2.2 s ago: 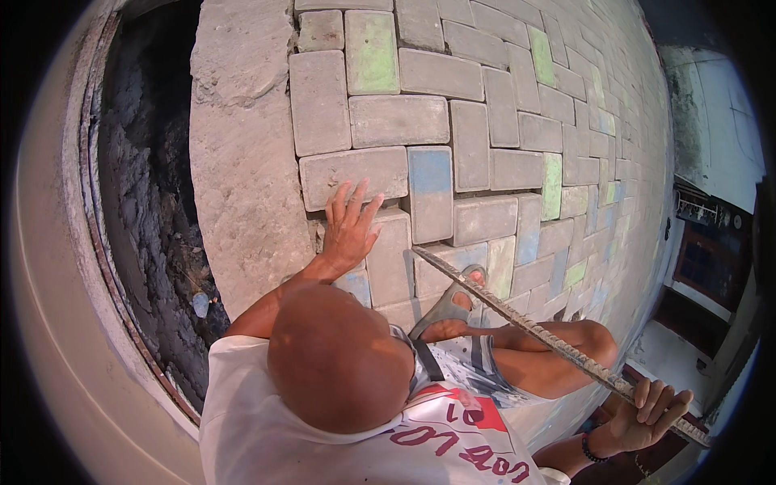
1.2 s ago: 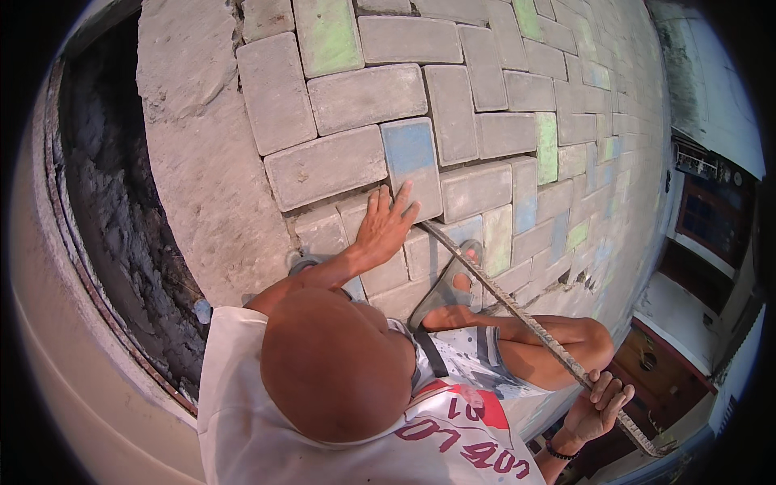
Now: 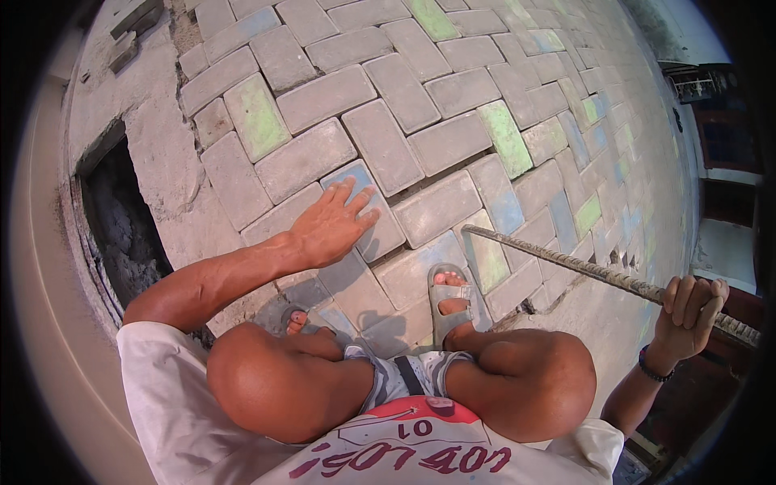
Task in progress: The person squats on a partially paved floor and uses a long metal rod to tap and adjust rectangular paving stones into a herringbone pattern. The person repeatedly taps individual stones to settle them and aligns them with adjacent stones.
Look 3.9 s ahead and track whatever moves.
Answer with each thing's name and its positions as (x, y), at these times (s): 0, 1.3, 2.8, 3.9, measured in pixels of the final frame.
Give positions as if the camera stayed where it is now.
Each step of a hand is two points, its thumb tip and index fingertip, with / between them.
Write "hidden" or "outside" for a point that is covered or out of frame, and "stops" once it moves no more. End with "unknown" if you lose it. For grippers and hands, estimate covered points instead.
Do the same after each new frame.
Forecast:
long ribbed metal rod: (606, 276) (565, 308) (616, 252) (588, 284)
left hand: (352, 235)/(374, 210) (408, 248)/(429, 241) (415, 241)/(425, 199) (411, 239)/(421, 195)
right hand: (720, 305)/(717, 287) (649, 361)/(643, 362) (691, 266)/(698, 254) (662, 318)/(666, 317)

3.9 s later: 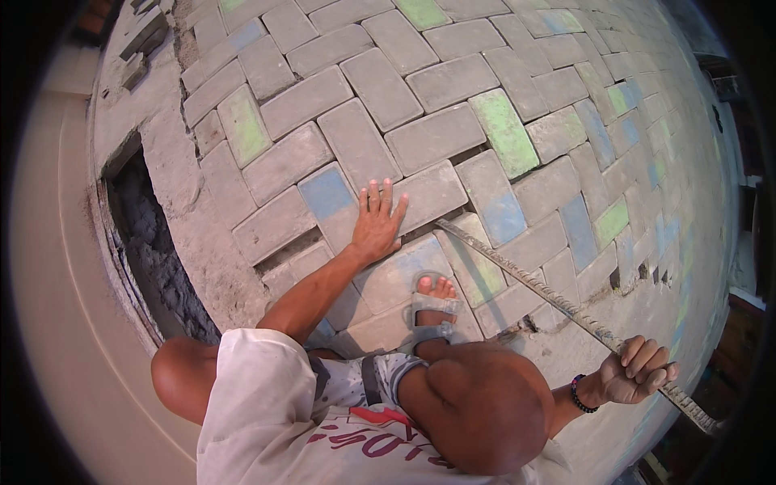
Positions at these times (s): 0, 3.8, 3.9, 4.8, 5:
long ribbed metal rod: (572, 313) (639, 243) (636, 245) (623, 309) (590, 329)
left hand: (397, 242)/(405, 195) (503, 234)/(515, 229) (501, 234)/(515, 227) (488, 246)/(516, 222) (487, 246)/(513, 221)
right hand: (662, 371)/(666, 372) (747, 272)/(735, 272) (745, 288)/(733, 289) (695, 377)/(708, 363) (663, 407)/(660, 405)

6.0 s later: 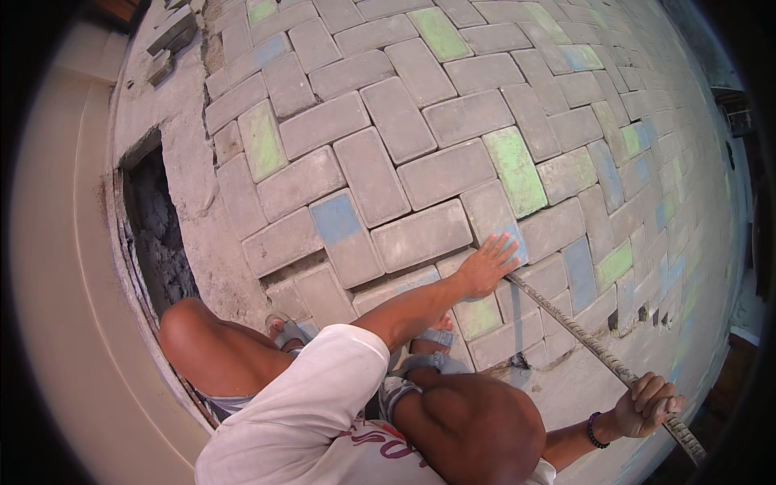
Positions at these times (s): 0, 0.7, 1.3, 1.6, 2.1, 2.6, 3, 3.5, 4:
long ribbed metal rod: (604, 355) (609, 347) (577, 350) (555, 355) (568, 359) (614, 401) (635, 395) (648, 388) (586, 287)
left hand: (496, 279)/(519, 258) (408, 266)/(424, 223) (409, 265)/(423, 220) (414, 266)/(427, 220) (414, 261)/(427, 218) (421, 249)/(433, 217) (422, 254)/(431, 218) (420, 261)/(429, 223) (419, 277)/(426, 231)

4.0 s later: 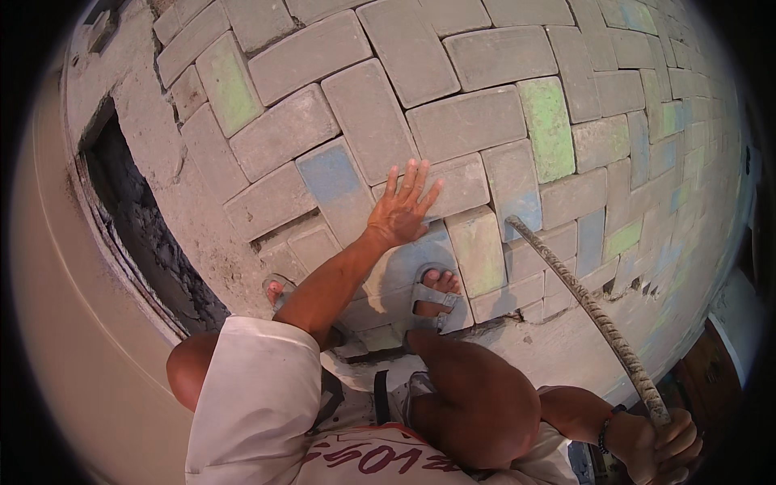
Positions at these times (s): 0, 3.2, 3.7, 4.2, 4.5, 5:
long ribbed metal rod: (604, 325) hidden (624, 271) (615, 282) (587, 335) (582, 400)
plain grey rectangular paver: (324, 261) (324, 261) (324, 261) (324, 261) (336, 264) (340, 258)
small grey half paver: (281, 259) (280, 246) stops
left hand: (427, 229)/(441, 182) (296, 245)/(297, 222) (292, 245)/(286, 214) (293, 242)/(282, 218) (336, 265)/(342, 243) (352, 249)/(341, 224)

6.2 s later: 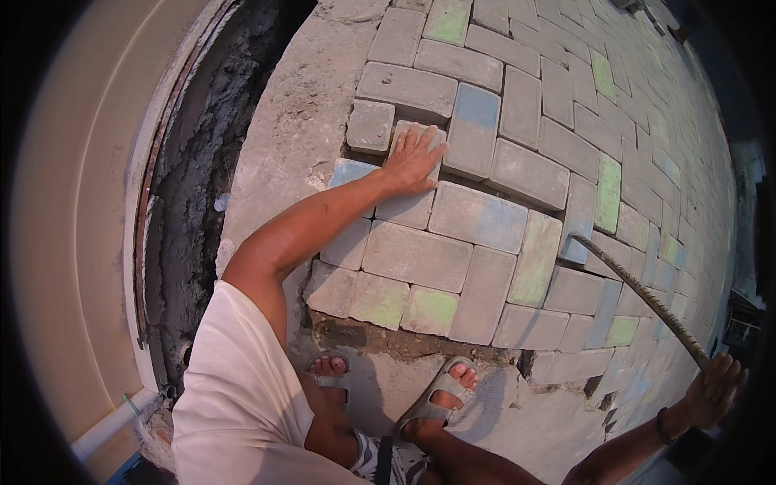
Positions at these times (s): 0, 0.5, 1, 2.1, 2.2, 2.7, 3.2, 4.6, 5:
long ribbed metal rod: hidden hidden (596, 279) (580, 219) (581, 218) (598, 233) (552, 342) (587, 221) (502, 393)
left hand: (429, 185)/(439, 148) (393, 218)/(420, 197) (396, 213)/(422, 193) (400, 215)/(424, 194) (401, 215)/(424, 194) (402, 215)/(425, 194) (401, 207)/(421, 182) (396, 211)/(415, 183) (399, 210)/(415, 185)

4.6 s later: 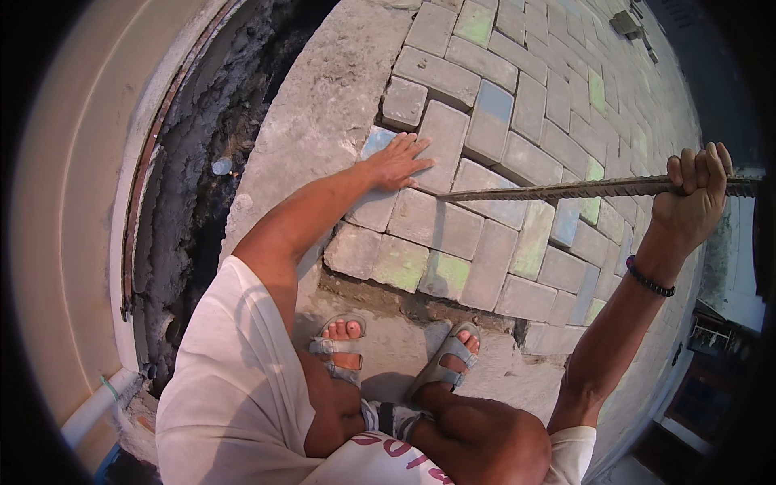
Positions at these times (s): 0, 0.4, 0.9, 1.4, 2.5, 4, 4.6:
long ribbed metal rod: (600, 189) (541, 325) (604, 252) (607, 177) (567, 273) (568, 299) (578, 288)
left hand: (413, 184)/(433, 160) (414, 183)/(431, 161) (410, 181)/(427, 159) (414, 181)/(425, 147) (413, 178)/(426, 147) (410, 176)/(420, 153) (433, 153)/(438, 127)
right hand: (715, 170)/(716, 161) (628, 416)/(619, 420) (694, 265)/(705, 254) (691, 141)/(694, 134) (666, 327)/(671, 328) (624, 326)/(630, 335) (626, 319)/(634, 329)

